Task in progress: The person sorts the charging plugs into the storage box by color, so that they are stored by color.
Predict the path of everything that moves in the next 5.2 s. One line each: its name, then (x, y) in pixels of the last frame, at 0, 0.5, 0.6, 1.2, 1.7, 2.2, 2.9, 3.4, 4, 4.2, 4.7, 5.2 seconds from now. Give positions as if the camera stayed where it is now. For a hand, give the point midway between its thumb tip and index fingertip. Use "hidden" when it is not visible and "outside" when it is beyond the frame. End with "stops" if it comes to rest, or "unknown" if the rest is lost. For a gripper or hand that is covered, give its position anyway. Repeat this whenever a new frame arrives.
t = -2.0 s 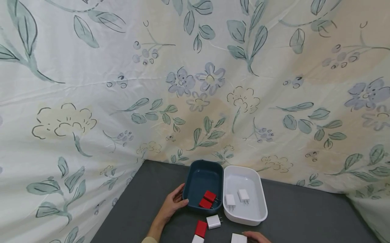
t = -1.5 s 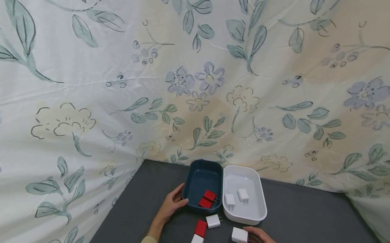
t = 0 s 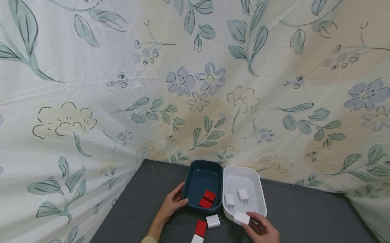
white charging plug: (241, 219) (242, 211) (242, 210) (241, 207) (241, 204) (240, 201) (239, 196) (238, 193) (238, 190) (239, 189) (238, 186) (244, 191)
right hand: (246, 219) (247, 212) (247, 211) (247, 208) (246, 204) (245, 201) (244, 197) (242, 193) (242, 190) (243, 189) (242, 187) (243, 185)

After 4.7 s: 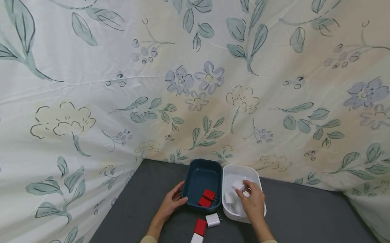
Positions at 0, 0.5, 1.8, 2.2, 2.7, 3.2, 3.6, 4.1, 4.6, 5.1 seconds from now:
white charging plug: (238, 185) (245, 190) stops
right hand: (242, 186) (243, 184) (245, 188) (244, 190) (245, 193) (246, 196) (244, 199) (240, 200) (235, 204) (231, 207)

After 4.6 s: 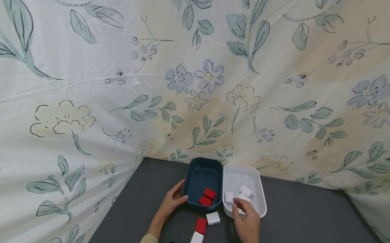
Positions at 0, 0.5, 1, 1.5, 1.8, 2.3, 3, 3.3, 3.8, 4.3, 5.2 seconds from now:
right hand: (235, 203) (231, 206) (223, 212) (219, 216) (220, 217) (218, 218) (218, 219) (219, 220) (219, 221) stops

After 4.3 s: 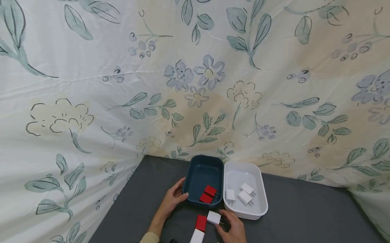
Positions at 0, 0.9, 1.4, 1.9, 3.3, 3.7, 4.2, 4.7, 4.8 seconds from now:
white charging plug: (214, 218) (214, 218) (214, 219) (213, 219) (212, 216) (214, 214) (213, 212) (216, 207) (218, 206)
right hand: (218, 219) (218, 221) (219, 221) (218, 221) (217, 218) (219, 216) (218, 214) (222, 210) (223, 209)

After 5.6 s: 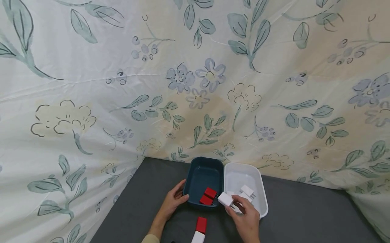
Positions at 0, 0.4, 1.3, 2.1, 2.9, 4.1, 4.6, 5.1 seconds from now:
white charging plug: (225, 199) (231, 195) (235, 189) (236, 185) (236, 180) (232, 175) stops
right hand: (230, 203) (236, 199) (241, 192) (242, 187) (242, 183) (241, 183) (243, 186) (242, 187)

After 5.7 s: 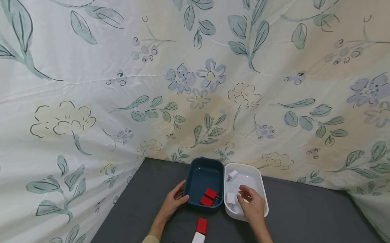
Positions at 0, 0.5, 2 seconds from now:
right hand: (241, 191) (241, 194) (237, 210)

